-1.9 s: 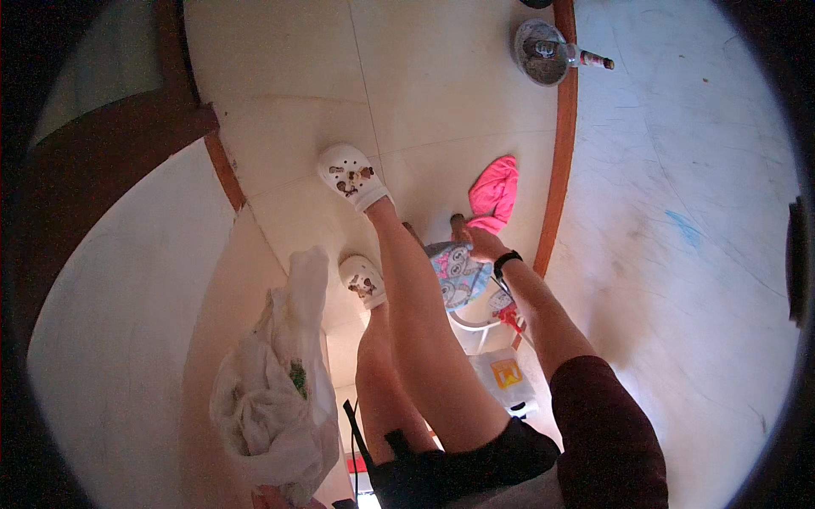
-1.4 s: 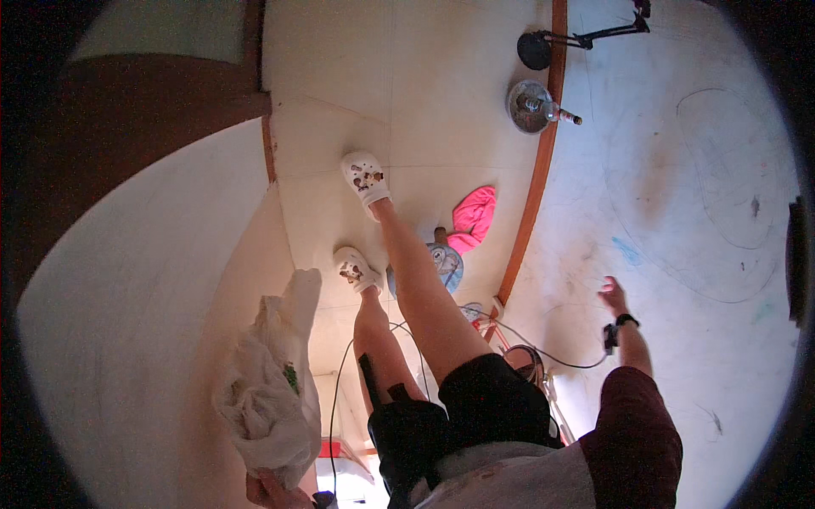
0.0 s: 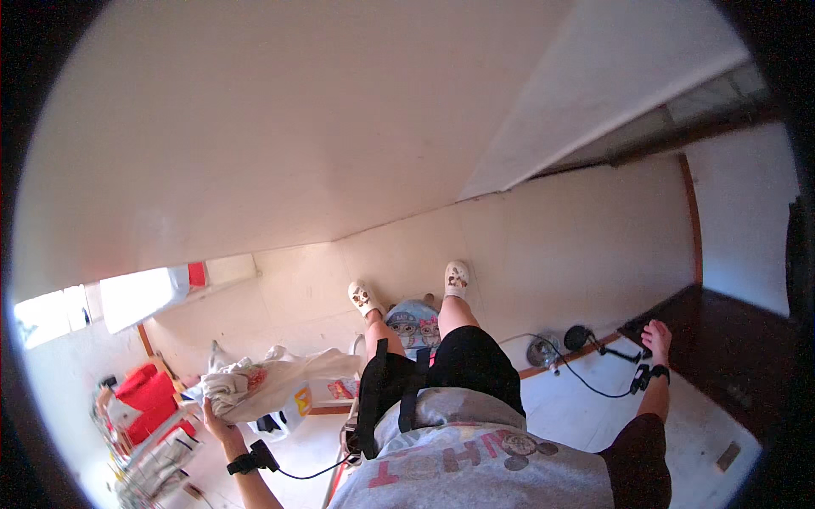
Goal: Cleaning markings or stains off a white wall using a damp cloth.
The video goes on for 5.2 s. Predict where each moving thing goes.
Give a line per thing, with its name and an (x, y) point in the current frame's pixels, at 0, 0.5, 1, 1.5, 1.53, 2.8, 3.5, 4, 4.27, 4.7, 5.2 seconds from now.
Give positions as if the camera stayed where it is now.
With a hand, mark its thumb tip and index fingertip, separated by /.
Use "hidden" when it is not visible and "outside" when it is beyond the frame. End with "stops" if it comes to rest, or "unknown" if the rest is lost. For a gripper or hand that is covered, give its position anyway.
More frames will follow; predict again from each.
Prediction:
white cloth with red and green print: (255, 386) (248, 388) (266, 390) (290, 409) (284, 415) (327, 421) (303, 421) (288, 424) (305, 396) (328, 375) (383, 358)
left hand: (205, 398)/(213, 389) (225, 401)/(229, 394) (241, 415)/(247, 409) (269, 429)/(273, 426) (267, 430)/(271, 427) (306, 444)/(309, 437) (279, 437)/(277, 428) (247, 439)/(251, 427) (270, 423)/(273, 412) (265, 408)/(252, 382) (327, 355)/(309, 354)
right hand: (651, 320)/(651, 320) (621, 269)/(621, 268) (613, 270)/(614, 273) (585, 249)/(589, 250) (558, 253)/(562, 253) (503, 301)/(502, 303) (464, 296)/(459, 287) (351, 345)/(341, 339) (305, 370)/(284, 366) (401, 336)/(389, 331) (457, 343)/(484, 350)

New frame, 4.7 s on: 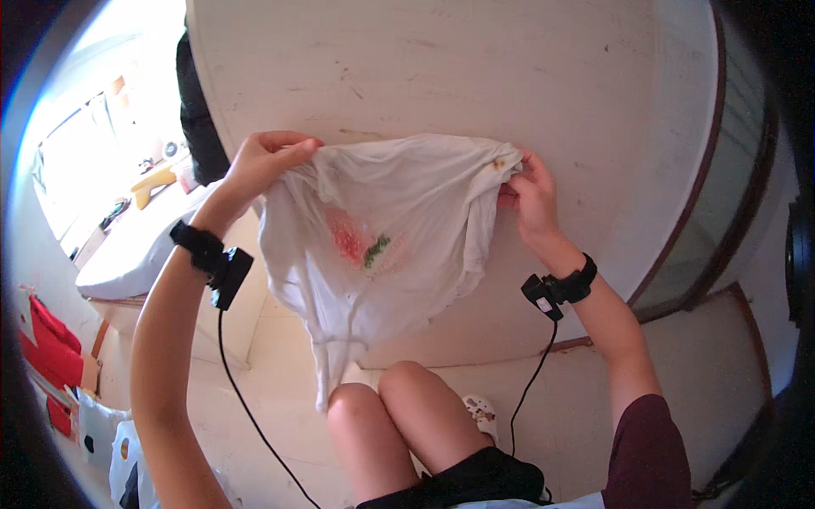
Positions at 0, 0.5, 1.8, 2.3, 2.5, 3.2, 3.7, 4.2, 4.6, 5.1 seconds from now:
white cloth with red and green print: (379, 235) (464, 235) (524, 244) (511, 205) (503, 198) (483, 226) (479, 220) (472, 226) (472, 233) (473, 235)
left hand: (319, 146)/(319, 152) (398, 212)/(386, 193) (475, 290)/(466, 287) (471, 274)/(478, 259) (482, 267)/(488, 259) (474, 302)/(477, 293) (467, 296)/(474, 282) (462, 296)/(468, 284) stops
right hand: (505, 176)/(499, 157) (557, 181)/(580, 147) (556, 175)/(578, 145) (502, 130)/(532, 74) (478, 138)/(487, 89) (488, 197)/(475, 172) (489, 188)/(478, 166) (485, 196)/(475, 156) (481, 203)/(478, 170) (480, 204)/(479, 175)

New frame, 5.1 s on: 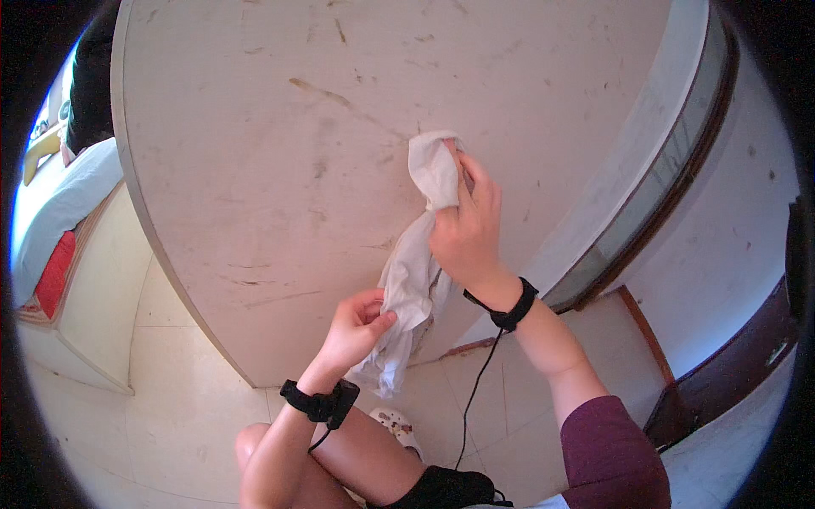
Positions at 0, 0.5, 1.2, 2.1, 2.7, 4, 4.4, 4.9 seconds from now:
white cloth with red and green print: (418, 244) (411, 260) (413, 251) (418, 276) (422, 280) (444, 259) (448, 252) (416, 293)
left hand: (394, 315)/(398, 297) (387, 316)/(393, 301) (384, 316)/(388, 298) (365, 312)/(369, 296) (377, 312)/(382, 295) (382, 310)/(387, 293) (380, 311)/(386, 295) (341, 312)/(351, 300)
right hand: (438, 209)/(445, 174) (435, 227)/(441, 201) (427, 215)/(430, 205) (450, 252)/(452, 235) (448, 231)/(455, 209) (475, 183)/(482, 155) (478, 172)/(480, 151) (447, 235)/(451, 211)

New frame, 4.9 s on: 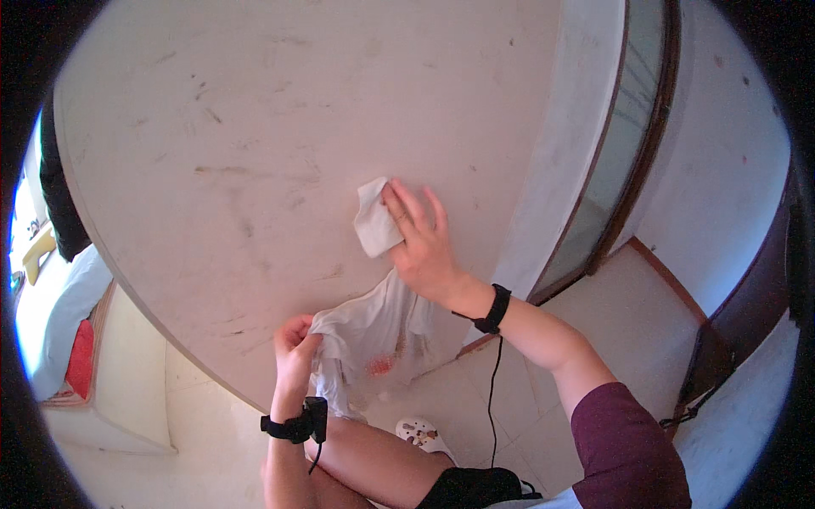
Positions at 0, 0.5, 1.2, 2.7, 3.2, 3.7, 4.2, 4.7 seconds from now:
white cloth with red and green print: (379, 305) (355, 307) (347, 317) (351, 297) (356, 299) stops
left hand: (319, 336)/(326, 324) (324, 324)/(325, 309) (320, 324)/(321, 308) (330, 330)/(325, 292) (357, 345)/(342, 297) stops
right hand: (392, 243)/(390, 219) (356, 232)/(360, 218) (354, 256)/(352, 245) (345, 216)/(326, 193) (356, 233)/(337, 215) (359, 234)/(341, 218) (374, 234)/(342, 211) (380, 248)/(358, 226)

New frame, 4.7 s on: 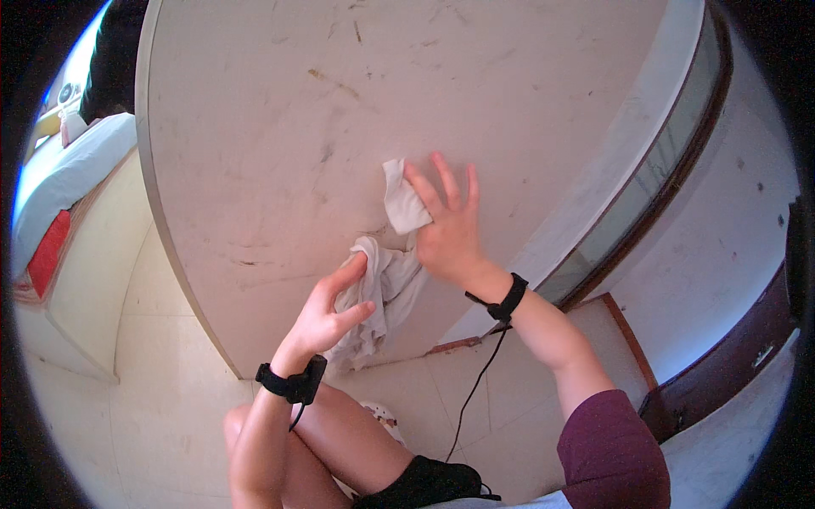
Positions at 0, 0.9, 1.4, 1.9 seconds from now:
white cloth with red and green print: (388, 270) (385, 230) (386, 232) (377, 229)
right hand: (425, 224)/(412, 197) (403, 157)/(384, 130) (422, 169)/(406, 147) (386, 163)/(374, 145)

